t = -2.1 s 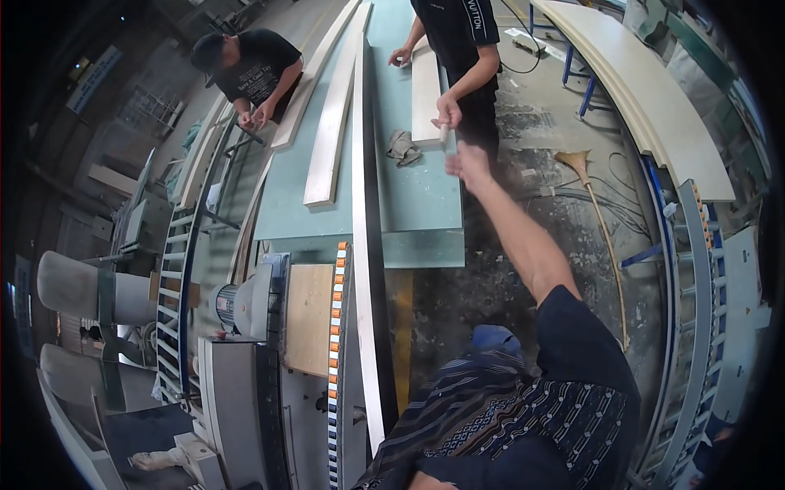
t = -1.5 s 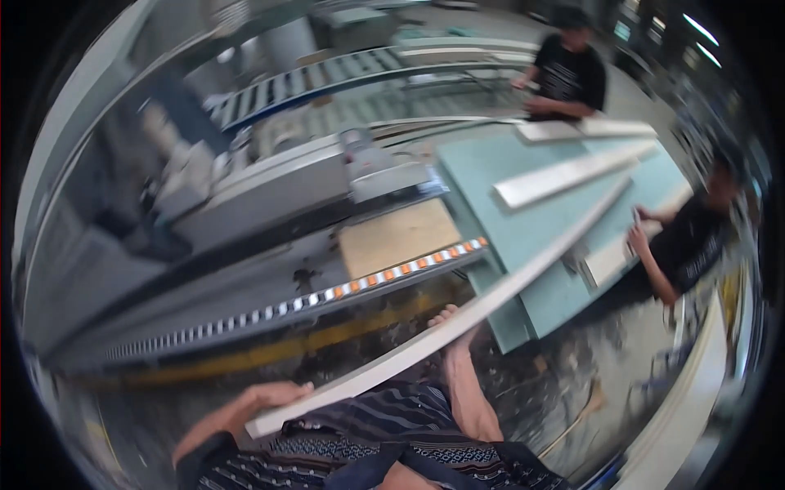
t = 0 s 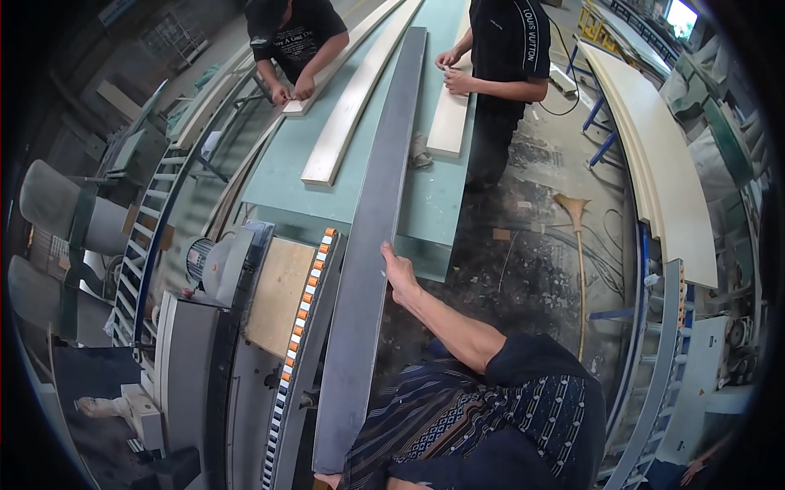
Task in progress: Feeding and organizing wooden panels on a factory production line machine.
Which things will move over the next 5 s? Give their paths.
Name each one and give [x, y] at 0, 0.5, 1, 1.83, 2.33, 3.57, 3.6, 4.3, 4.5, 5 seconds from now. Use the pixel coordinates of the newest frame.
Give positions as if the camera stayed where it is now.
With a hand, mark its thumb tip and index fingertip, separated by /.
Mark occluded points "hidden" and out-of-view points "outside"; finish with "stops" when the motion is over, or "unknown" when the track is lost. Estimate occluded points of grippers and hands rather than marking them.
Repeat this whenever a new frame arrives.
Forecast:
long pale wooden panel with dark face: [372, 233] [352, 245] [350, 207] [354, 184] [355, 159] [324, 104] [325, 100] hidden hidden hidden
long pale wooden panel: [461, 64] [461, 64] [461, 64] [461, 64] [461, 64] [461, 64] [461, 64] [461, 74] [460, 97] [460, 117]
left hand: [283, 449]/[300, 446] [293, 480]/[306, 469] outside outside/[252, 487] [236, 465]/[236, 452] [183, 247]/[206, 237] [181, 238]/[203, 228] [280, 240]/[284, 237] [318, 247]/[320, 245] [359, 229]/[358, 232]
right hand: [383, 242]/[376, 259] [383, 219]/[365, 225] [387, 155]/[365, 163] [378, 163]/[353, 175] [382, 131]/[355, 140] [398, 168]/[402, 172] [417, 162]/[423, 163] [433, 156]/[469, 143] [435, 191]/[465, 173] [453, 224]/[455, 218]

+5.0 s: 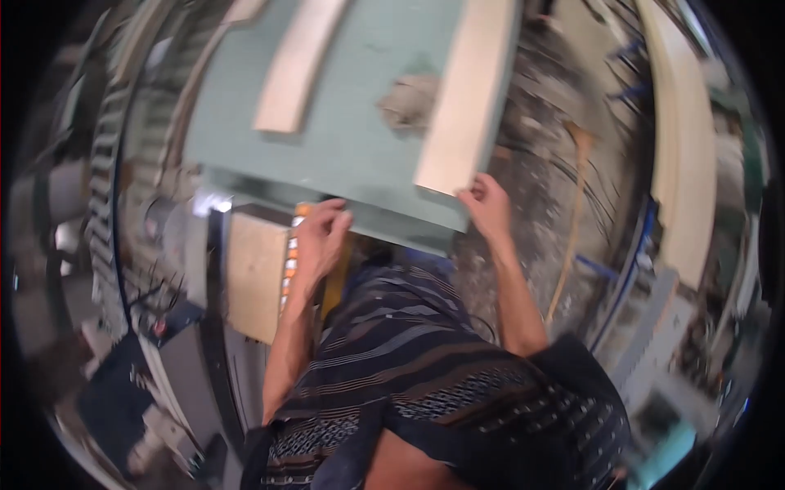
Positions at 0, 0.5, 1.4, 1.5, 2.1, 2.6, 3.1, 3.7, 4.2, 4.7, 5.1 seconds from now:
long pale wooden panel with dark underside: [316, 18] outside [375, 31] [377, 30] outside stops
long pale wooden panel: [486, 31] [490, 11] outside stops
left hand: [343, 213]/[341, 210] [308, 128]/[261, 113] [367, 243]/[330, 226] [366, 236]/[348, 230] [375, 218]/[375, 231] [378, 219]/[376, 233] [379, 220]/[376, 231] [376, 219]/[380, 235] [293, 275]/[293, 273] [289, 278]/[289, 283] [297, 305]/[289, 302]
right hand: [464, 189]/[466, 178] [473, 197]/[473, 175] [381, 161]/[391, 174] [386, 173]/[396, 183] [401, 177]/[412, 187] [403, 171]/[411, 182] [406, 174]/[409, 181] [400, 167]/[412, 183] [407, 162]/[408, 172] [438, 128]/[444, 134] [439, 130]/[444, 132]

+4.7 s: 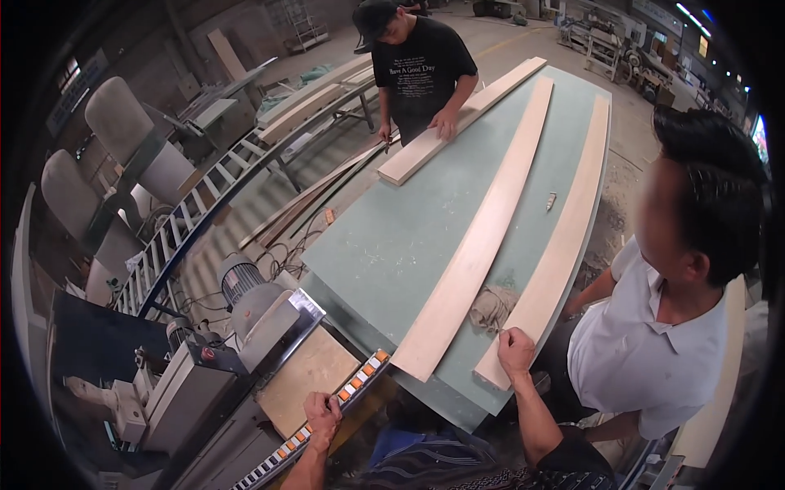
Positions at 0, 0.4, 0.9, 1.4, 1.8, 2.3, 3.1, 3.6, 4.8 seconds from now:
left hand: [333, 397]/[331, 400] [325, 420]/[320, 414] [317, 443]/[305, 426] unknown
right hand: [503, 332]/[506, 338] [504, 334]/[507, 336] [496, 355]/[507, 335] [500, 354]/[514, 331] stops

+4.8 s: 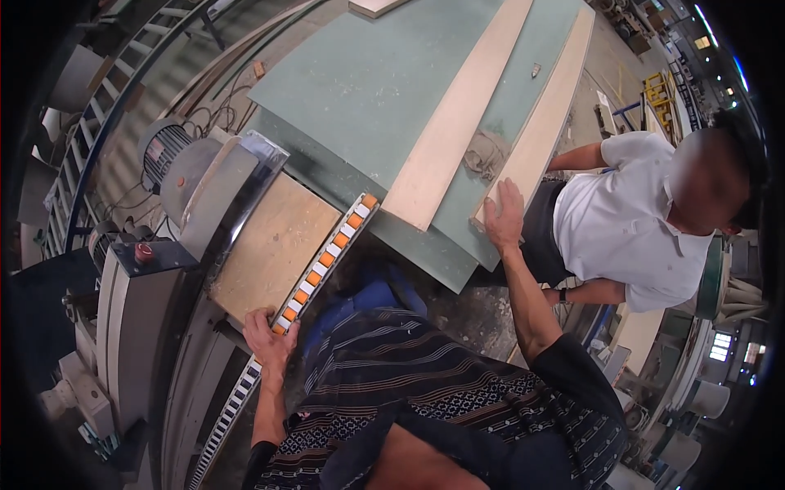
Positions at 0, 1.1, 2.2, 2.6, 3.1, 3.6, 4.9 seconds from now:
long pale wooden panel with dark underside: [481, 73] [481, 73] [501, 68] [509, 86] [495, 93] [475, 111] [512, 69]
left hand: [292, 325]/[270, 312] [292, 326]/[270, 312] [419, 220]/[397, 166] [393, 278]/[393, 241] [394, 279]/[384, 256] [381, 268]/[379, 261] [406, 276]/[378, 221]

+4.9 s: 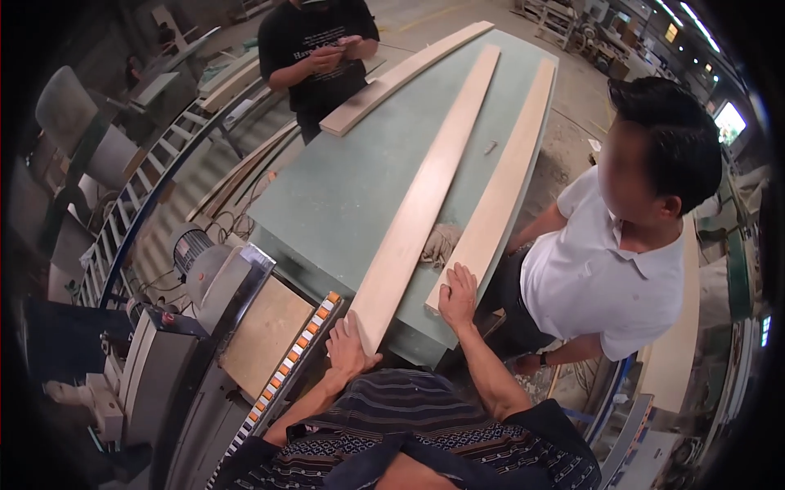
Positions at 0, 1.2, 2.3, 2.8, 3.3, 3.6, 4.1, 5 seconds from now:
long pale wooden panel with dark underside: [444, 159] [436, 143] stops
left hand: [378, 358]/[348, 312] [292, 384]/[277, 374] [290, 386]/[277, 379] [290, 386]/[277, 380] [289, 385]/[277, 380] [287, 389]/[276, 384] [285, 373]/[278, 369] [321, 476]/[321, 479]
right hand: [447, 287]/[451, 271] [455, 282]/[458, 264] [458, 278]/[464, 258] [460, 280]/[465, 260] [458, 279]/[463, 258] [454, 283]/[460, 264] [446, 279]/[458, 259] [439, 264]/[451, 245]

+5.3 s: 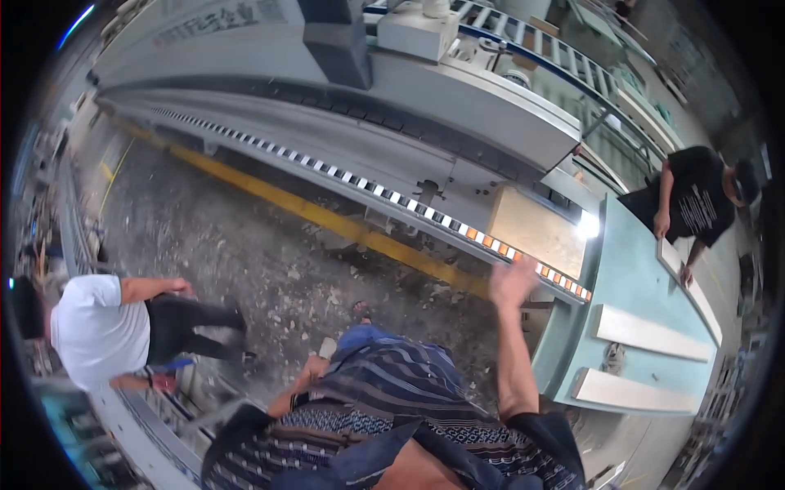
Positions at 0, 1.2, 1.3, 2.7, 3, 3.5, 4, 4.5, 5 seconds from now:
left hand: [316, 357]/[317, 361] [572, 370]/[591, 362] [581, 383]/[603, 371] [675, 390]/[680, 374] [686, 393]/[691, 379] [694, 386]/[695, 375] [705, 353]/[703, 347] [712, 326]/[711, 318] [713, 321]/[712, 320]
right hand: [497, 263]/[523, 256] [493, 439]/[489, 437] [482, 451]/[477, 449] [628, 458]/[625, 458] [624, 464]/[622, 465] [644, 455]/[643, 455] [693, 410]/[691, 411] [697, 384]/[694, 387] [719, 278]/[717, 278]

